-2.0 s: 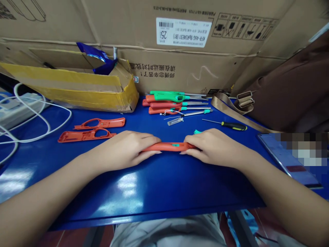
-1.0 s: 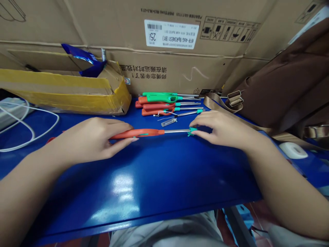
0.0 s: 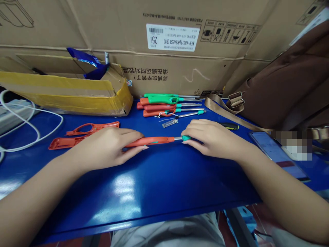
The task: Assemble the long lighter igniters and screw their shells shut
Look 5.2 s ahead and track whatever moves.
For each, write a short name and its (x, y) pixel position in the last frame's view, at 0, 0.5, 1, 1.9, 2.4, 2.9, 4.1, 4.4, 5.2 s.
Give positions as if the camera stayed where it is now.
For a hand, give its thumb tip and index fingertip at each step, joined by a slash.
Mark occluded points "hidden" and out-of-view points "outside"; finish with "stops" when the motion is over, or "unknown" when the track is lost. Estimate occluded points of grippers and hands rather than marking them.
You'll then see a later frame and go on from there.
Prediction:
red long lighter with teal trigger: (152, 141) (159, 146) (159, 145) (160, 148) (161, 144) (164, 141) (163, 140) (169, 148) (175, 148)
black and yellow screwdriver: (227, 126) (227, 126) (227, 126) (227, 126) (227, 126) (227, 126) (227, 126) (227, 126) (218, 123)
left hand: (143, 148)/(139, 147) (154, 154)/(148, 153) (157, 154)/(140, 160) (155, 156)/(147, 158) (159, 152)/(153, 153) (155, 150)/(154, 142) (156, 147)/(156, 140) (155, 154)/(161, 143) (157, 154)/(159, 144)
right hand: (185, 142)/(184, 140) (180, 150)/(177, 146) (180, 147)/(184, 146) (179, 149)/(182, 149) (181, 145)/(180, 144) (185, 142)/(182, 141) (182, 141)/(180, 139) (189, 149)/(192, 148) (223, 131)/(218, 122)

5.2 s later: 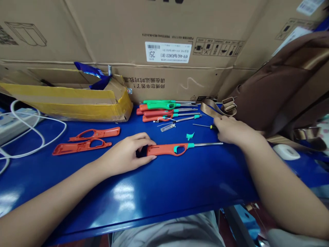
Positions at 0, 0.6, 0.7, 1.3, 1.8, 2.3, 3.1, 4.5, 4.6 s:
black and yellow screwdriver: (212, 127) (178, 121) (165, 128) (126, 126) (124, 126) (124, 127) (181, 121) (188, 127) (189, 128)
tiny metal screw: hidden hidden hidden hidden hidden (114, 130) (154, 140) (156, 145) (157, 148)
left hand: (156, 156)/(158, 147) (158, 159)/(161, 149) (159, 159)/(161, 150) (158, 163)/(160, 149) (158, 162)/(160, 149) (159, 163)/(160, 150) (154, 140)/(156, 141) (157, 147)/(157, 148) (158, 150)/(157, 151)
right hand: (218, 134)/(213, 126) (185, 123)/(178, 120) (173, 127)/(168, 126) (139, 127)/(135, 125) (137, 127)/(133, 124) (142, 128)/(136, 125) (190, 114)/(191, 117) (197, 111)/(197, 121) (198, 111)/(197, 121)

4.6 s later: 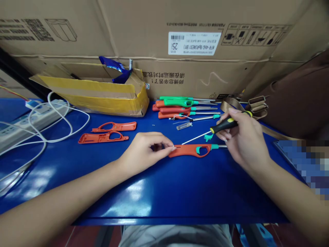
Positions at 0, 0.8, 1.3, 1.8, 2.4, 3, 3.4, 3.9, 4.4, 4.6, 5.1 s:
red long lighter with teal trigger: (193, 150) (193, 150) (193, 150) (193, 150) (192, 149) (202, 159) (202, 159) (200, 160) stops
black and yellow screwdriver: (217, 128) (212, 140) (211, 140) (210, 143) (216, 135) (219, 147) (216, 152) (215, 152) (212, 151) (210, 152) (210, 154)
tiny metal screw: (175, 146) (175, 151) (175, 150) (175, 151) (178, 151) (187, 165) (185, 167) stops
left hand: (175, 148)/(174, 149) (174, 153)/(176, 154) (173, 153)/(175, 154) (173, 152)/(175, 154) (176, 158)/(177, 152) (193, 180)/(193, 159) (193, 180)/(192, 160) (192, 179)/(192, 161) (188, 176)/(192, 161) stops
right hand: (226, 109)/(225, 121) (220, 125)/(216, 133) (220, 127)/(216, 133) (219, 134)/(213, 131) (220, 128)/(216, 124) (224, 136)/(219, 138) (216, 147)/(212, 146) (210, 148)/(210, 146) (207, 149)/(208, 137) (205, 150)/(217, 124) (204, 154)/(218, 135)

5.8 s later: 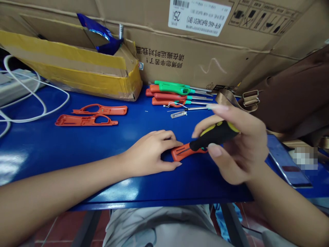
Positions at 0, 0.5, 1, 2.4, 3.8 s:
right hand: (202, 148)/(214, 107) (214, 137)/(222, 93) (202, 152)/(214, 117) (222, 143)/(218, 113) (213, 145)/(211, 100)

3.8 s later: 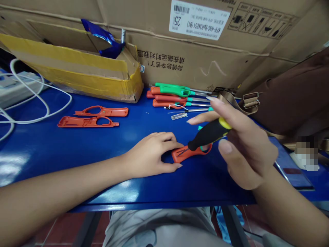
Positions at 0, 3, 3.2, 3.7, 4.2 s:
red long lighter with teal trigger: (190, 152) (184, 152) (182, 153) (182, 154) (185, 154)
black and yellow screwdriver: (203, 138) (201, 147) (199, 146) (196, 143) (194, 141)
right hand: (213, 147)/(210, 104) (206, 156)/(192, 130) (204, 154)/(191, 128) (198, 151)/(187, 125) (198, 150)/(183, 130)

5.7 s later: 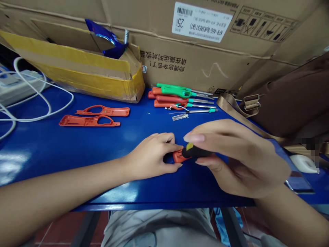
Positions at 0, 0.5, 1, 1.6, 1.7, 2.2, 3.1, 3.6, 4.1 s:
red long lighter with teal trigger: (179, 156) (180, 156) (194, 152) (191, 128) (189, 108) (181, 82) stops
black and yellow screwdriver: (192, 150) (199, 147) (247, 105) (257, 84) (268, 79) (227, 117) (244, 122) (260, 126) (260, 126)
red lighter shell half: (104, 111) (104, 111) (104, 111) (104, 111) (104, 111) (104, 111) (113, 114) (201, 140) (195, 135)
red lighter shell half: (88, 121) (88, 121) (88, 121) (88, 121) (88, 121) (88, 121) (78, 125) (178, 160) (180, 155)
left hand: (181, 164)/(181, 156) (181, 164)/(181, 157) (170, 159)/(180, 149) (175, 128)/(178, 122) (173, 111)/(175, 105) (171, 83)/(170, 76) (106, 128)/(109, 121) (174, 138)/(183, 136) (166, 140)/(170, 141)
right hand: (201, 154)/(186, 144) (194, 156)/(192, 139) (276, 79)/(275, 79) (252, 91)/(260, 88) (261, 87)/(261, 83) (214, 122)/(213, 120) (208, 121)/(205, 119) (186, 158)/(174, 151) (186, 143)/(182, 134)

